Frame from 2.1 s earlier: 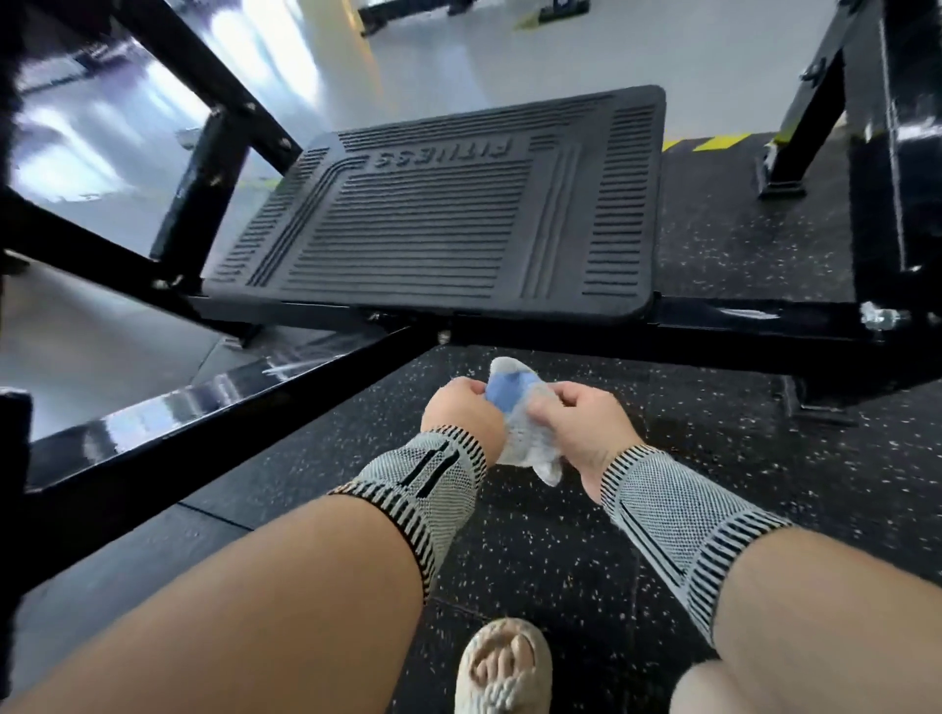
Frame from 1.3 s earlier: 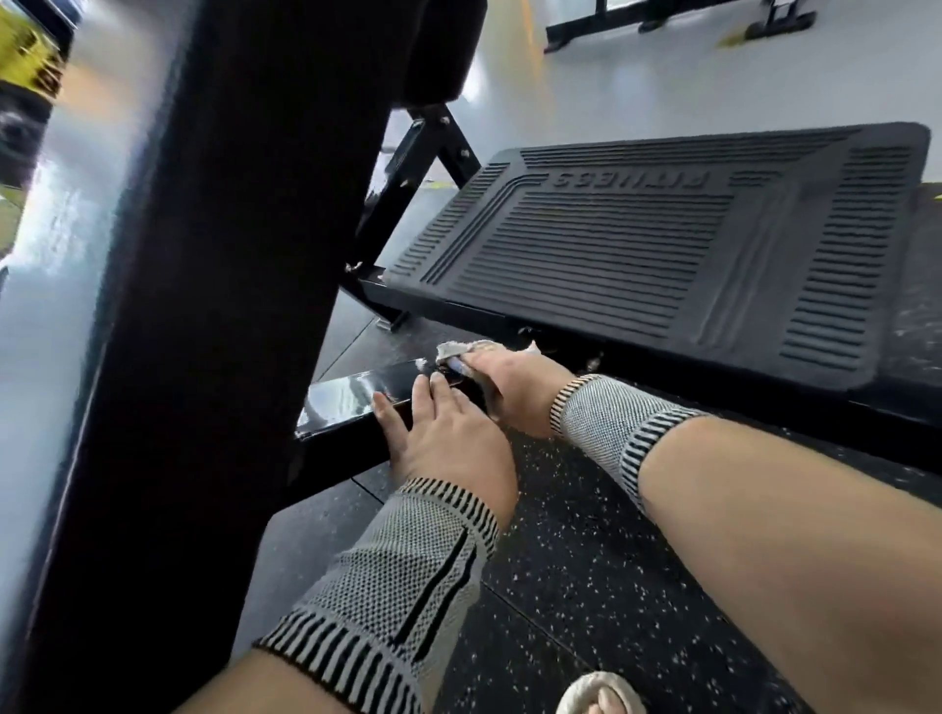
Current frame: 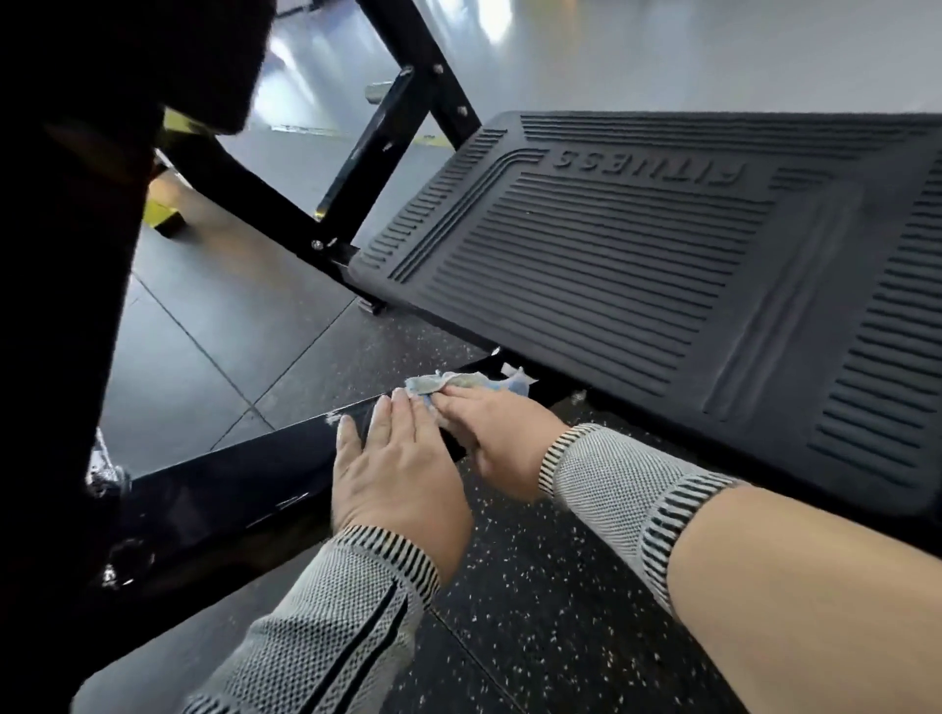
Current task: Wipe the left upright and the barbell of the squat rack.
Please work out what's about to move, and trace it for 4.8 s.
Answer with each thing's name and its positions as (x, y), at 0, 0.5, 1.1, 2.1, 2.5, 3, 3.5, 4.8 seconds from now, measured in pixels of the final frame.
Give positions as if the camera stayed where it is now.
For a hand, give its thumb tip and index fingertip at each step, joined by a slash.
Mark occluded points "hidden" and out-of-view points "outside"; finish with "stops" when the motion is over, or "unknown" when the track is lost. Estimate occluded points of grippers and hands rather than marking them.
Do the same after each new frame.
blue and white cleaning cloth: (468, 384) (422, 396) (401, 408) (398, 401) (428, 381) (409, 395) (273, 435) (358, 400)
left hand: (437, 451)/(409, 366) (447, 469)/(438, 354) (381, 501)/(352, 408) (383, 478)/(366, 393) (399, 471)/(367, 388) (396, 523)/(389, 448) (324, 619)/(234, 513) (373, 632)/(266, 549)
right hand: (460, 443)/(420, 376) (461, 428)/(428, 384) (424, 452)/(367, 386) (397, 442)/(361, 407) (416, 403)/(409, 373) (429, 384)/(401, 372) (290, 440)/(260, 411) (377, 422)/(367, 417)

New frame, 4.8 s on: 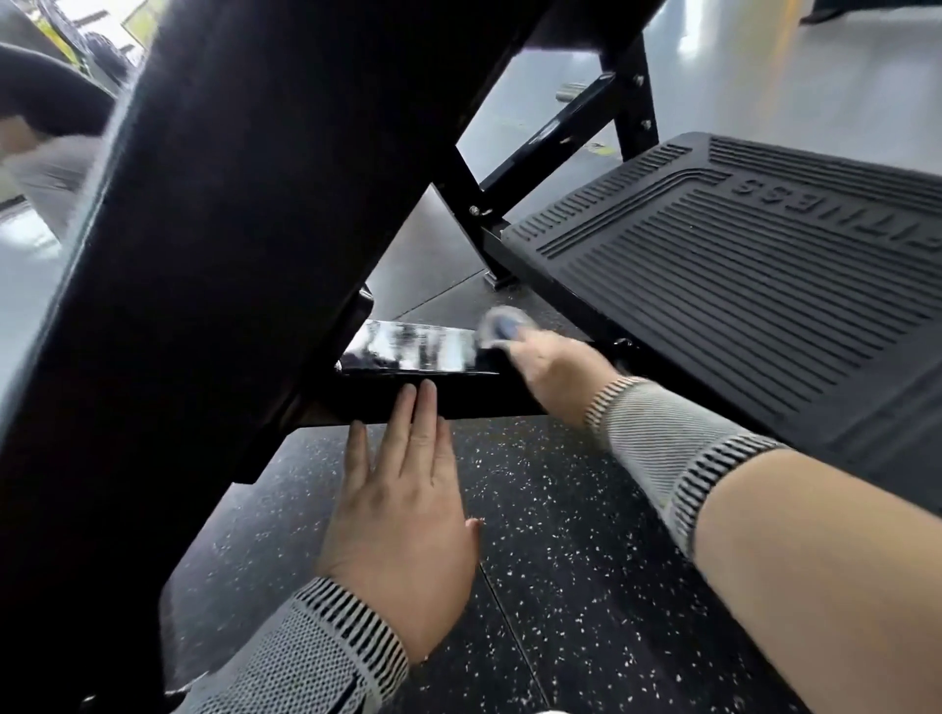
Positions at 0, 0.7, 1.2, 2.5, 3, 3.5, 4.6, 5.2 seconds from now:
blue and white cleaning cloth: (502, 328) (535, 343) (598, 378) (369, 387) (274, 628) (112, 670) (106, 650) (97, 636)
left hand: (479, 492)/(431, 391) (547, 485)/(527, 398) (485, 518)/(463, 411) (391, 534)/(335, 447) outside/(245, 658) outside/(134, 708) outside/(92, 711) outside/(97, 703)
right hand: (514, 349)/(501, 348) (562, 371)/(542, 344) (602, 392)/(614, 367) (367, 405)/(380, 380) (269, 634)/(278, 626) (121, 691)/(124, 655) (104, 703)/(90, 651) (95, 702)/(129, 644)

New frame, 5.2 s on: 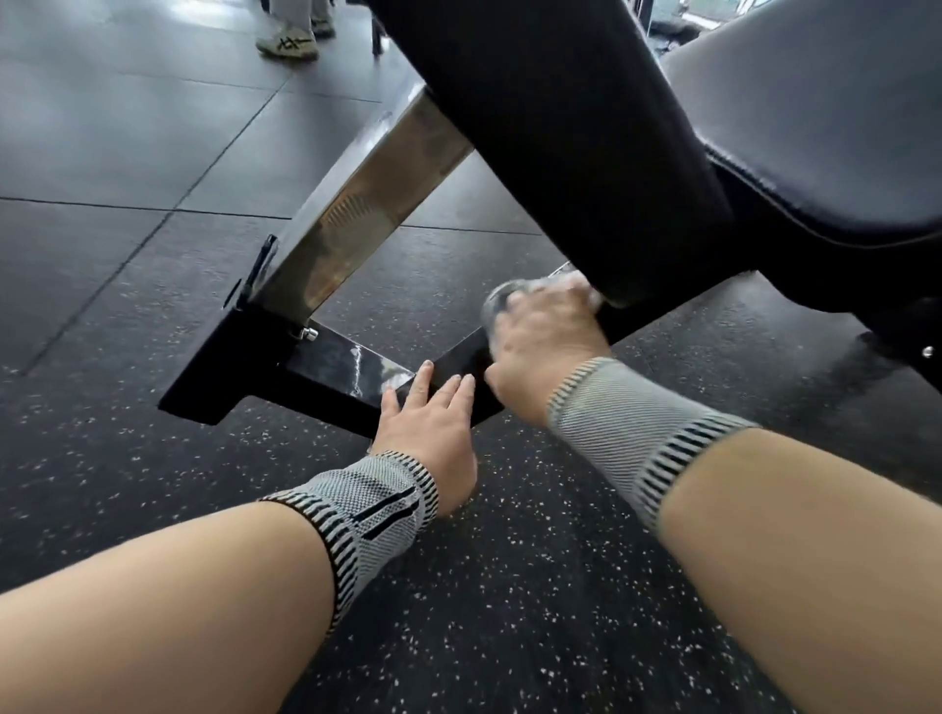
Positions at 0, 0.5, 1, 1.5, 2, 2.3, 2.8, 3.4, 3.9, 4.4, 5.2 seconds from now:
blue and white cleaning cloth: (523, 299) (490, 327) (480, 340) (333, 331) (354, 365) (353, 358) (290, 383) (366, 381) (353, 335) (333, 405) (432, 442)
left hand: (460, 432)/(467, 360) (432, 438)/(428, 365) (363, 452)/(378, 373) (307, 477)/(325, 392) (278, 491)/(293, 410) (276, 493)/(293, 403) (242, 505)/(265, 448) (275, 502)/(301, 437) (294, 500)/(317, 417) (294, 510)/(315, 453) (367, 491)/(396, 424)
right hand: (504, 352)/(519, 328) (457, 365)/(470, 326) (449, 392)/(454, 365) (330, 356)/(317, 319) (310, 433)/(320, 340) (312, 429)/(336, 348) (292, 394)/(297, 360) (383, 367)/(390, 361) (366, 342)/(361, 338) (352, 422)/(348, 407) (441, 434)/(450, 418)

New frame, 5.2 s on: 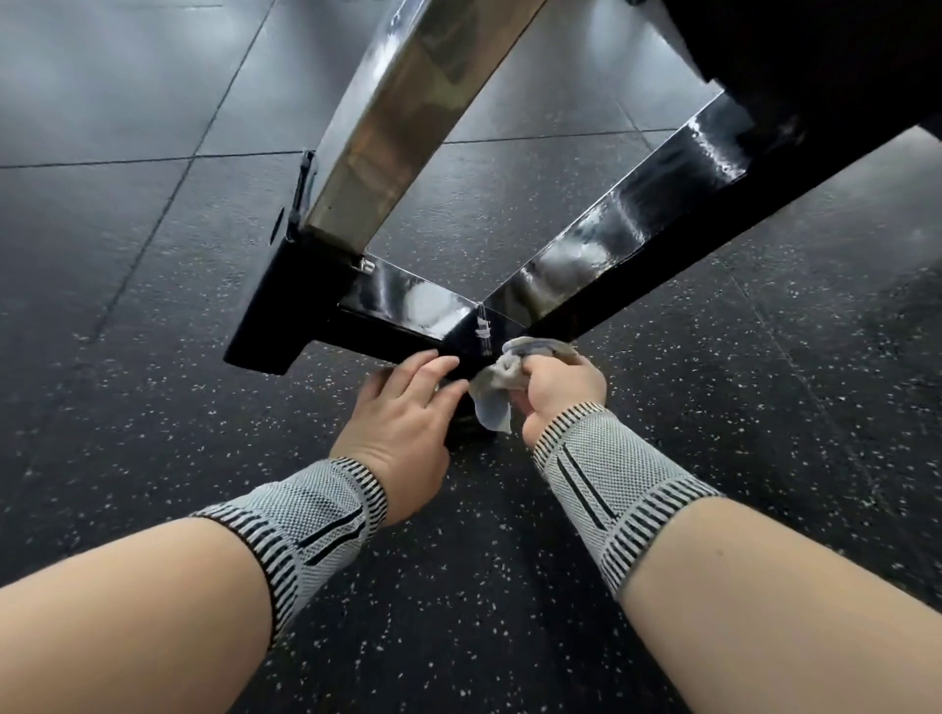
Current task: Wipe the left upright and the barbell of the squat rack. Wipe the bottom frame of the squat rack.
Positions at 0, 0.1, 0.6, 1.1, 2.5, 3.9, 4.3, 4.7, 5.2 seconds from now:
blue and white cleaning cloth: (506, 375) (479, 389) (263, 257) (203, 255) (404, 49) hidden hidden hidden outside
left hand: (445, 431)/(466, 360) (450, 414)/(459, 359) (219, 308)/(230, 281) (209, 269)/(230, 275) (357, 82)/(385, 24) unknown
right hand: (515, 367)/(525, 349) (481, 387)/(483, 366) (278, 285)/(282, 252) (292, 346)/(269, 318) (412, 206)/(384, 161) unknown

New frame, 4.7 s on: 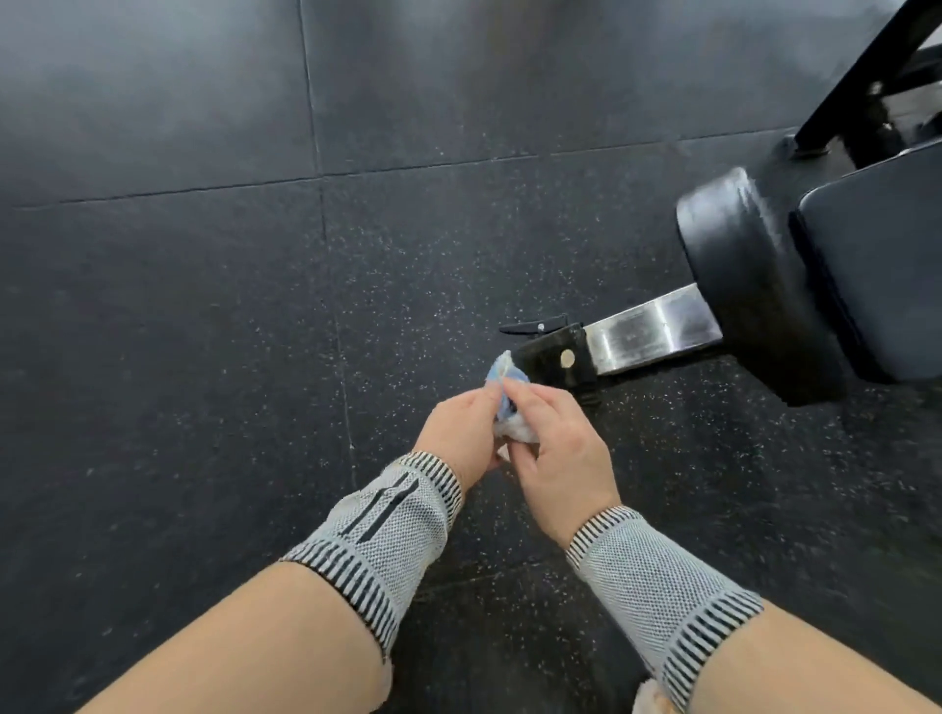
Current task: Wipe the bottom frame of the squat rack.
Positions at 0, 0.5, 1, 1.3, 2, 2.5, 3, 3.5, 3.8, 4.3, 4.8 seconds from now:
blue and white cleaning cloth: (509, 395) (535, 319) (555, 273) (565, 273) (602, 313) (551, 288) (568, 323) (572, 328) (540, 324) (560, 303) (605, 348)
left hand: (498, 374)/(506, 401) (536, 320)/(540, 341) (551, 259)/(541, 285) (558, 253)/(566, 268) (605, 230)/(618, 254) (585, 269)/(591, 301) (587, 311)/(577, 328) (571, 313)/(574, 334) (585, 312)/(589, 333) (592, 300)/(593, 326) (607, 309)/(613, 338)
right hand: (512, 431)/(502, 380) (522, 343)/(536, 315) (532, 280)/(557, 274) (543, 276)/(571, 267) (587, 308)/(595, 314) (538, 280)/(550, 291) (565, 323)/(567, 328) (569, 327)/(569, 333) (546, 324)/(541, 330) (554, 295)/(569, 308) (594, 334)/(609, 356)

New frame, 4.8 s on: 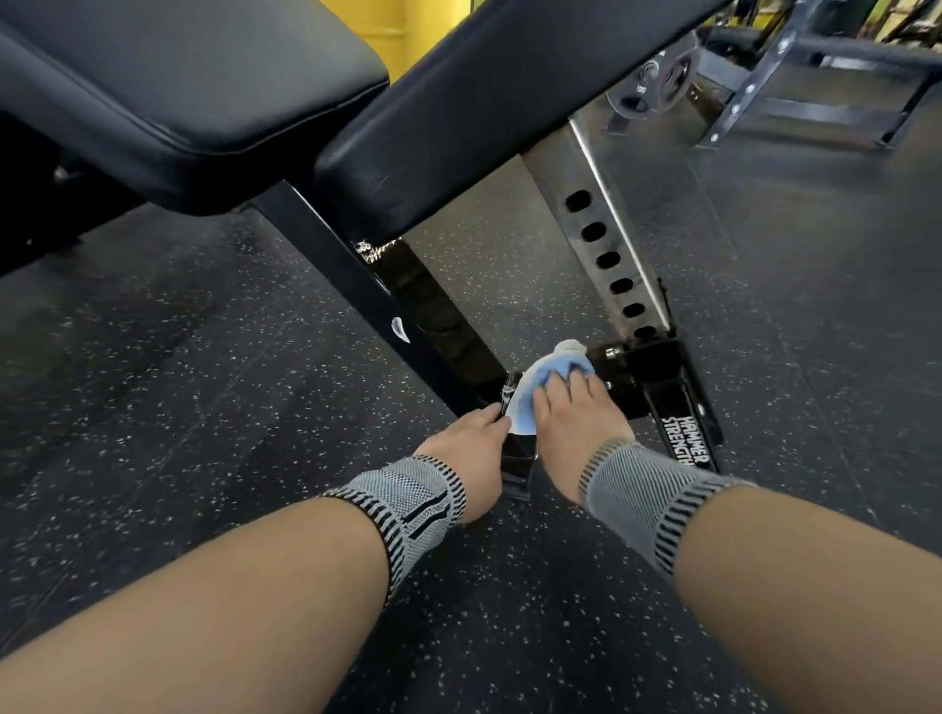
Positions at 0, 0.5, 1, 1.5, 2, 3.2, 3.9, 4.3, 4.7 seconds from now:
blue and white cleaning cloth: (545, 381) (556, 402) (584, 400) (465, 459) (389, 333) (389, 285) (402, 283) (416, 296) (430, 344)
left hand: (487, 456)/(508, 403) (472, 456)/(496, 404) (475, 464)/(501, 415) (423, 449)/(447, 428) (333, 331)/(353, 301) (326, 334)/(319, 251) (338, 352)/(338, 248) (335, 363)/(332, 283) (346, 358)/(359, 300)
right hand: (543, 418)/(542, 370) (596, 464)/(592, 447) (596, 432)/(586, 412) (473, 474)/(461, 454) (411, 349)/(413, 341) (415, 400)/(398, 306) (384, 338)/(412, 264) (386, 324)/(401, 311) (415, 351)/(423, 350)

